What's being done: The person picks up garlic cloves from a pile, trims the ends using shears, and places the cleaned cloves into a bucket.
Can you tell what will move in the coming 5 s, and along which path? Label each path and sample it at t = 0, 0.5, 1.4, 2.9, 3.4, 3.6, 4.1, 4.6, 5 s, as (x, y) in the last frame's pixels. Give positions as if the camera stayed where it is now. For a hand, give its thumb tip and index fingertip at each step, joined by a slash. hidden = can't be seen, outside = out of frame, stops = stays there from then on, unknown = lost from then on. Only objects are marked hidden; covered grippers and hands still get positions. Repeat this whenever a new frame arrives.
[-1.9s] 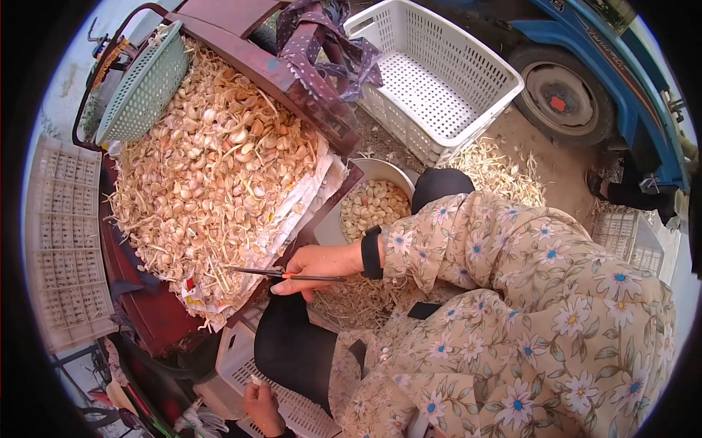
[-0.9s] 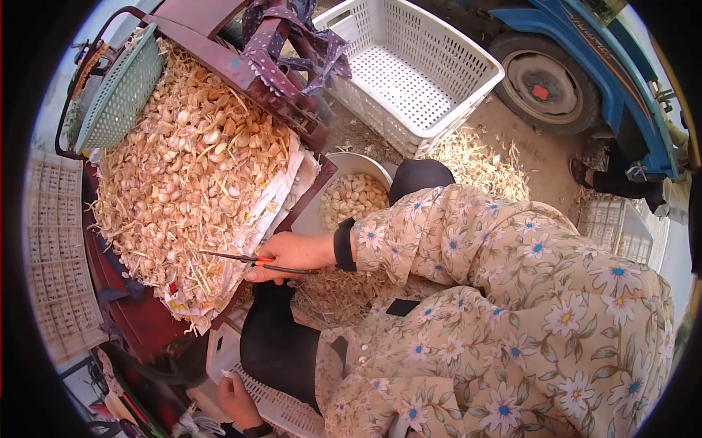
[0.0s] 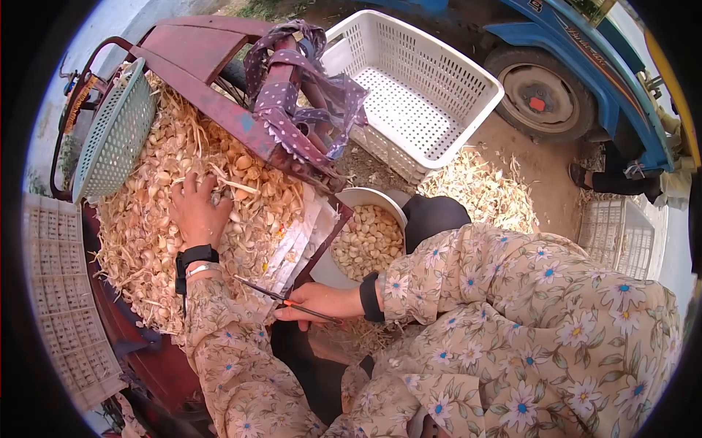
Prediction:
orange-handled shears: (281, 300) (282, 295) (278, 268) (275, 217) (274, 222) (274, 222) (273, 219) (270, 223) (264, 262)
garlic clove: hidden hidden hidden hidden (253, 249) (238, 278) (226, 246) (218, 250) (220, 280)
left hand: (221, 200)/(211, 182) (215, 261)/(198, 247) (221, 217)/(213, 203) (314, 329)/(310, 321) (253, 249)/(245, 242) (243, 274)/(236, 268) (228, 251)/(222, 239) (227, 254)/(218, 242) (217, 289)/(210, 269)
right hand: (277, 313)/(306, 326) (275, 310)/(304, 320) (268, 282)/(289, 299) (266, 240)/(279, 248) (266, 243)/(277, 252) (265, 243)/(278, 251) (262, 241)/(277, 251) (264, 248)/(278, 252) (277, 286)/(279, 256)

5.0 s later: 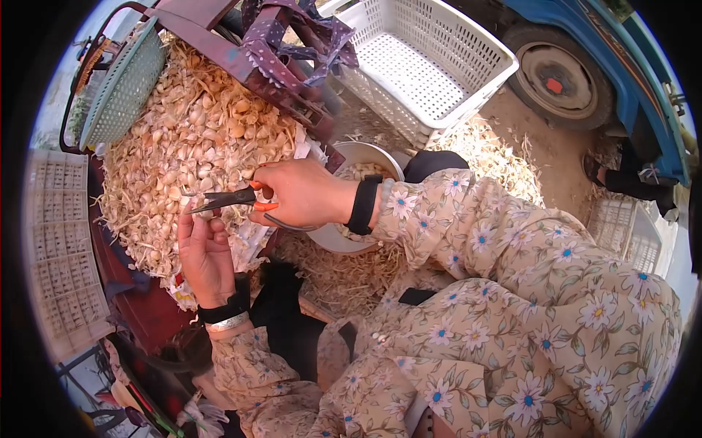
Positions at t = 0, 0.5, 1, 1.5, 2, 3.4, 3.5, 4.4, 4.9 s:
orange-handled shears: (248, 196) (255, 210) (263, 228) (262, 180) (266, 184) (266, 160) (266, 159) (256, 186) (255, 224)
garlic clove: (203, 211) (210, 241) (218, 263) (248, 243) (266, 239) hidden hidden hidden hidden
left hand: (197, 220)/(194, 201) (218, 246)/(205, 227) (223, 261)/(216, 246) (253, 245)/(246, 226) (266, 243)/(263, 220) (228, 194)/(220, 195) (265, 209)/(258, 208) (190, 215)/(181, 216) (195, 252)/(199, 240)
right hand: (257, 220)/(265, 192) (268, 223)/(270, 195) (276, 242)/(290, 218) (248, 215)/(265, 212) (267, 235)/(263, 219) (265, 188)/(286, 171) (264, 186)/(285, 168) (263, 209)/(274, 189) (268, 243)/(271, 210)

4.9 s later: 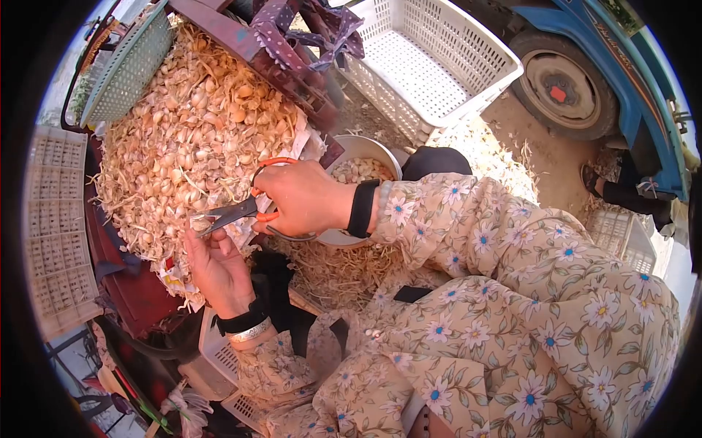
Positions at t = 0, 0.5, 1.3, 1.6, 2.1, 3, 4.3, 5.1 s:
orange-handled shears: (250, 207) (252, 221) (250, 252) (252, 249) (255, 218) (255, 216) (252, 264) (270, 294)
garlic clove: (200, 223) (204, 241) (239, 316) hidden hidden hidden hidden hidden
garlic clove: hidden hidden hidden hidden hidden hidden (279, 293) (291, 308)
left hand: (187, 232)/(192, 221) (202, 248)/(199, 233) (224, 324)/(222, 310) (243, 379)/(226, 371) (211, 218)/(203, 209) (212, 222)/(206, 211) (262, 294)/(259, 291) (302, 303)/(293, 300)
right hand: (262, 227)/(268, 194) (264, 239)/(272, 208) (247, 273)/(286, 266) (250, 271)/(288, 263) (246, 235)/(277, 242) (242, 235)/(275, 240) (273, 291)/(266, 281) (294, 309)/(288, 291)

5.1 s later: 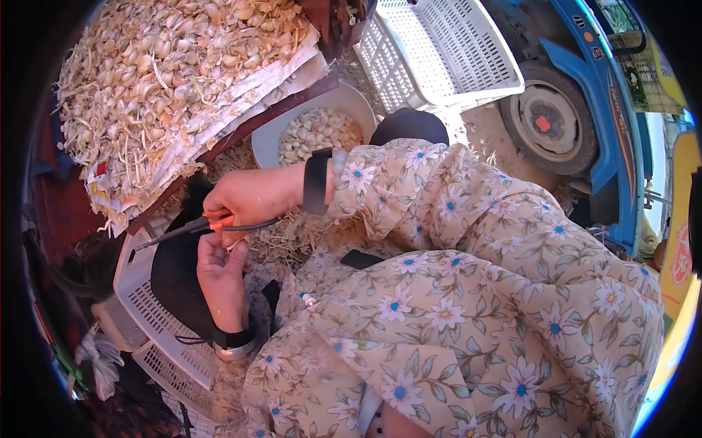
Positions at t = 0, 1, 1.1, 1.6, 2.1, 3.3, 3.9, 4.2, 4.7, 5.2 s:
orange-handled shears: (207, 222) (214, 168) (214, 173) outside (162, 411) (178, 292) (213, 261) (222, 230) (247, 164) (235, 104)
garlic clove: (228, 245) (218, 272) (206, 277) (156, 307) (194, 300) (160, 335) (175, 293) (173, 295) (195, 306) hidden
left hand: (241, 242)/(231, 236) (217, 274)/(211, 257) (203, 280)/(196, 267) (154, 305)/(150, 296) (194, 301)/(187, 295) (161, 338)/(154, 333) (179, 295)/(169, 291) (171, 297)/(164, 290) (194, 305)/(186, 300) (147, 292)/(136, 283)
right hand: (231, 247)/(229, 223) (208, 209)/(212, 214) (204, 213)/(208, 223) unknown

